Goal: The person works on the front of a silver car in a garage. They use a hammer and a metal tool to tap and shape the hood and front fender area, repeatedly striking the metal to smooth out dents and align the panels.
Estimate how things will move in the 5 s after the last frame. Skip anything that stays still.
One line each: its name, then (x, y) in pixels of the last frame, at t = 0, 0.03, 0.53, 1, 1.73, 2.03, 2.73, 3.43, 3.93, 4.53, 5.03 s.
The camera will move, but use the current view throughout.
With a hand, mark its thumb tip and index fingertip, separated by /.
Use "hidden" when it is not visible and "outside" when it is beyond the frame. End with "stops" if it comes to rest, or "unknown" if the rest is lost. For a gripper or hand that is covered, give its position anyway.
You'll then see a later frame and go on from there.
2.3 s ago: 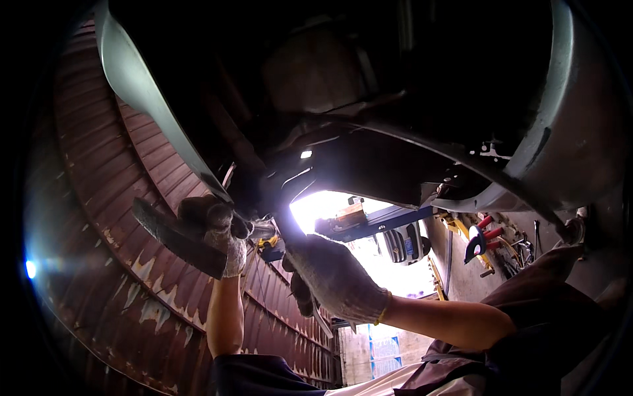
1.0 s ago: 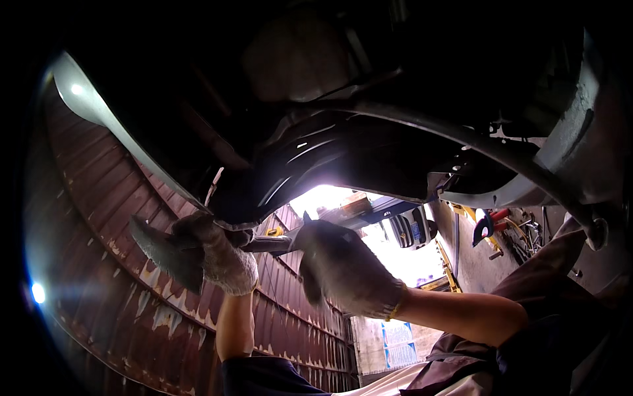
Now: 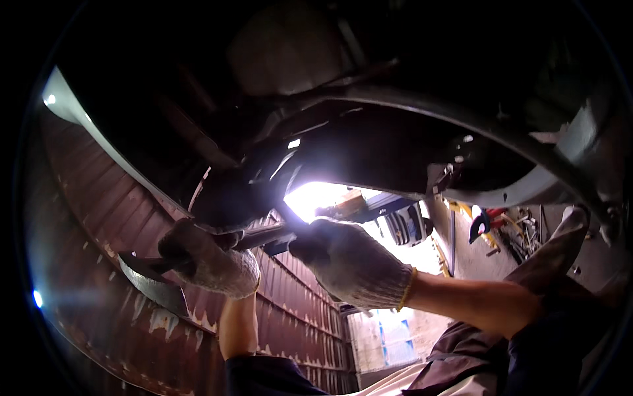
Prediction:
body hammer with long curved head: (183, 263) (184, 262) (180, 265) (183, 265) (201, 241) (213, 234) (239, 226) (255, 216) (250, 211) (263, 200) (262, 192)
metal locking clamp pliers: (305, 236) (317, 235) (298, 233) (304, 240) (328, 236) (336, 247) (178, 336) (282, 236) (326, 211) (251, 295) (502, 253)
left hand: (180, 222)/(185, 225) (180, 221)/(186, 225) (184, 224)/(185, 222) (186, 219)/(192, 219) (206, 210)/(199, 200) (216, 205)/(204, 193) (193, 215)/(219, 205) (222, 203)/(244, 188) (214, 201)/(246, 192) (225, 193)/(253, 174) (224, 181)/(240, 173)
right hand: (296, 248)/(299, 248) (298, 237)/(300, 242) (292, 242)/(296, 233) (292, 250)/(297, 253) (295, 259)/(309, 276) (306, 253)/(319, 272) (234, 315)/(264, 293) (293, 242)/(289, 224) (335, 182)/(317, 171) (270, 223)/(271, 196) (453, 262)/(522, 266)

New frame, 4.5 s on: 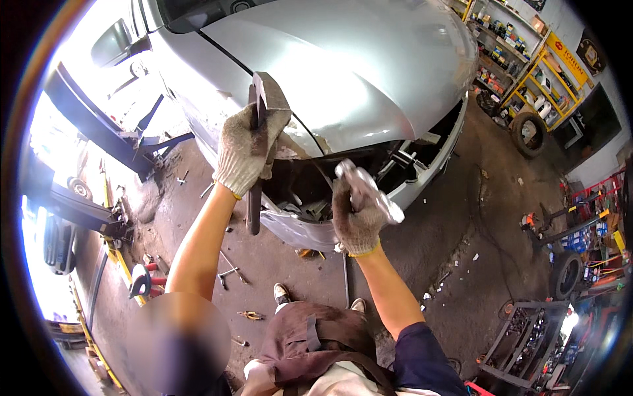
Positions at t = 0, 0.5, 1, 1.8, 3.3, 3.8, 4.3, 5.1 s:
body hammer with long curved head: (260, 134) (266, 132) (265, 184) (277, 158) (283, 178) (300, 231) (352, 240) (397, 266)
metal locking clamp pliers: (362, 196) (367, 200) (383, 238) (377, 161) (401, 196) (384, 245) (357, 285) (320, 294)
left hand: (284, 114)/(274, 121) (290, 114)/(283, 117) (274, 161)/(269, 142) (296, 139)/(256, 113) (296, 157)/(267, 131) (315, 202)/(313, 186) (356, 210)/(354, 213) (375, 206)/(368, 196)
right hand: (336, 180)/(337, 175) (348, 213)/(347, 224) (356, 258)/(355, 269) (350, 170)/(347, 184) (370, 196)/(377, 199) (375, 249)/(374, 251) (369, 282)/(369, 284) (386, 279)/(378, 290)

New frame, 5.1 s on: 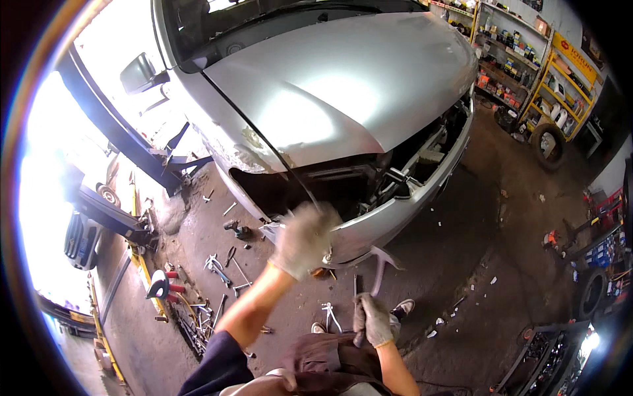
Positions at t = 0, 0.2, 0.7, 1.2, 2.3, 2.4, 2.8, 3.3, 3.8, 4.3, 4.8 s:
body hammer with long curved head: (377, 282) (415, 287) (494, 218) (501, 164) (495, 142) (498, 138) (491, 122) (486, 162) (458, 193) (406, 195) (329, 102)
left hand: (333, 219)/(329, 210) (312, 124)/(280, 108) (332, 146)/(313, 123) (289, 140)/(270, 127) (463, 50)/(458, 39) (465, 55)/(460, 43) (475, 78)/(469, 70) (473, 236)/(470, 240) (425, 260)/(425, 251) (275, 166)/(286, 159) (286, 157)/(295, 153)
right hand: (365, 295)/(357, 305) (403, 295)/(395, 304) (486, 224)/(481, 236) (499, 173)/(497, 180) (492, 133)/(488, 141) (494, 129)/(490, 138) (494, 128)/(494, 132) (496, 157)/(490, 158) (476, 200)/(471, 203) (416, 217)/(408, 212) (341, 135)/(334, 133)

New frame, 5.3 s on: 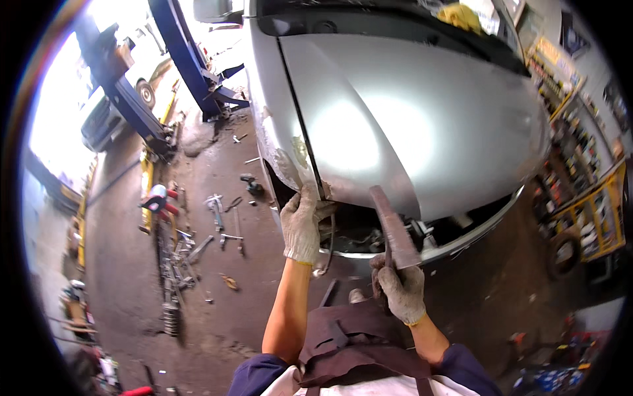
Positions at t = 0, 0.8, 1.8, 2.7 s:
body hammer with long curved head: (392, 243) (357, 265) (359, 297) (326, 309)
left hand: (307, 184)/(321, 185) (276, 130)/(262, 109) (145, 99)/(138, 83) (235, 18)/(238, 4)
right hand: (376, 270)/(373, 264) (349, 280)/(348, 278) (346, 306)/(344, 308) (317, 308)/(314, 312)

